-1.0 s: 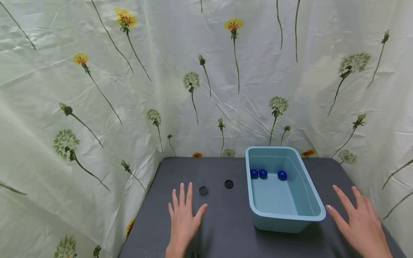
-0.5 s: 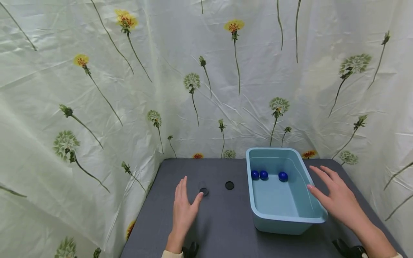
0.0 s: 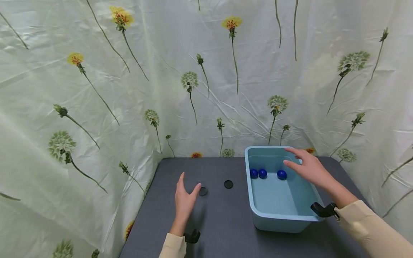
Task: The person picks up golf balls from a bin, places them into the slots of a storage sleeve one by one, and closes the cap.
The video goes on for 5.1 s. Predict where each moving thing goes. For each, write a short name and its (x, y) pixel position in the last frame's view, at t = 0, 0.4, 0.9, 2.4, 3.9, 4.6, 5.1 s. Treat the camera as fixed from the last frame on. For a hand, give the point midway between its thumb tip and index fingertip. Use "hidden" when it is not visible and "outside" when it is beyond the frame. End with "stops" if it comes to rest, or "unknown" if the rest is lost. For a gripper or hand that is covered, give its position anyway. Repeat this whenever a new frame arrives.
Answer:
clear plastic storage sleeve: (202, 186) (202, 186) (202, 186) (207, 190) (217, 188) (221, 189) (223, 190)
blue golf ball: (281, 174) (281, 174) (281, 174) (273, 186) (267, 179) (260, 178) (246, 179)
left hand: (190, 179) (193, 178) (200, 181) (209, 189) (216, 188) (222, 190) (226, 192)
right hand: (284, 156) (272, 160) (274, 167) (273, 188) (264, 182) (255, 179) (244, 180)

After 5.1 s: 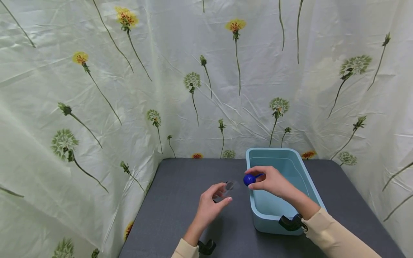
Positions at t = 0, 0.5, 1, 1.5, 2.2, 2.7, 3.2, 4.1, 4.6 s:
blue golf ball: (249, 180) (242, 183) (238, 187) (219, 201) stops
blue golf ball: (264, 175) (264, 175) (264, 175) (264, 175) (264, 175) (264, 175) (264, 175) (264, 178) (264, 185)
right hand: (246, 181) (240, 183) (238, 186) (241, 184) (249, 172) (254, 164) (259, 169) (263, 180) (262, 187)

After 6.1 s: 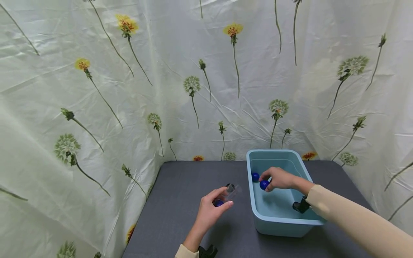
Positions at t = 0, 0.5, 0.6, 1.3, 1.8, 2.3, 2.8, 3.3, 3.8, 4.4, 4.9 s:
blue golf ball: (265, 185) (265, 183) (265, 182) (255, 183) (249, 186) (245, 187) (227, 201) stops
right hand: (261, 188) (261, 185) (261, 184) (251, 185) (245, 187) (242, 189) (242, 188) (246, 178) (251, 167) (254, 164) (253, 173)

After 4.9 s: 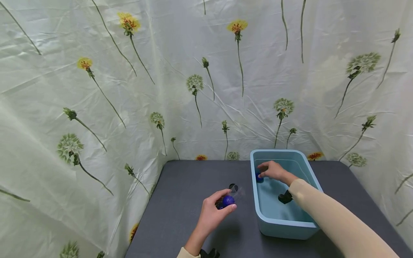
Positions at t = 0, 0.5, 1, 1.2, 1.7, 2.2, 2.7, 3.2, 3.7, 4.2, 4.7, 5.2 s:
clear plastic storage sleeve: (231, 199) (231, 199) (232, 199) (231, 199) (232, 200) (232, 200) (233, 202) (234, 203) (233, 203) (232, 204) (222, 205) (208, 205)
blue golf ball: (220, 206) (220, 206) (221, 206) (220, 206) (221, 207) (221, 207) (222, 209) (223, 209) (223, 210) (221, 211) (216, 213) (202, 214)
blue golf ball: (228, 201) (228, 202) (229, 202) (229, 202) (229, 203) (229, 203) (231, 204) (231, 206) (231, 206) (229, 206) (222, 207) (207, 208)
blue golf ball: (259, 178) (260, 182) (262, 187) (263, 187) (264, 181) (267, 178) (268, 176) (261, 182) (251, 188) (243, 194) (228, 199) (213, 199)
left hand: (232, 199) (231, 199) (232, 200) (232, 200) (232, 200) (233, 201) (234, 202) (235, 203) (235, 203) (233, 204) (225, 205) (210, 204)
right hand: (257, 173) (259, 183) (260, 190) (261, 189) (261, 185) (263, 181) (263, 179) (256, 183) (246, 190) (238, 193) (236, 188) (224, 187)

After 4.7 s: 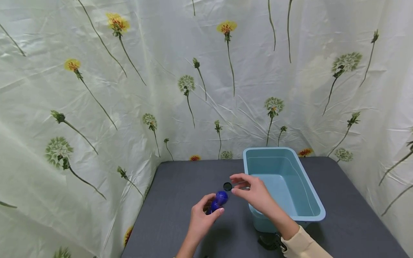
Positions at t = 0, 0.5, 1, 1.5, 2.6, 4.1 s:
clear plastic storage sleeve: (216, 204) (202, 205) (201, 205) (205, 205) (208, 206) (207, 210)
black round cap: (228, 186) (228, 186) (228, 186) (228, 186) (228, 195) (222, 211)
blue golf ball: (210, 211) (196, 213) (196, 213) (200, 213) (203, 213) (201, 218)
blue golf ball: (216, 206) (201, 207) (201, 206) (204, 207) (208, 207) (206, 212)
blue golf ball: (221, 197) (207, 197) (205, 198) (209, 198) (212, 200) (211, 203)
left hand: (219, 203) (204, 203) (203, 203) (206, 204) (210, 205) (209, 208)
right hand: (229, 186) (217, 186) (218, 190) (225, 189) (225, 197) (217, 212)

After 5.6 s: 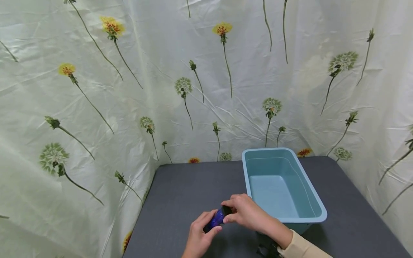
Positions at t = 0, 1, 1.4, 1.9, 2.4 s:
clear plastic storage sleeve: (216, 219) (216, 217) (213, 215) (193, 205) (184, 212)
black round cap: (226, 211) (226, 208) (221, 206) (191, 194) (181, 202)
blue golf ball: (214, 222) (215, 219) (212, 216) (193, 207) (184, 213)
blue golf ball: (220, 216) (220, 213) (217, 211) (191, 201) (183, 208)
left hand: (218, 220) (219, 218) (215, 214) (191, 202) (182, 209)
right hand: (220, 214) (218, 214) (220, 208) (249, 194) (279, 189)

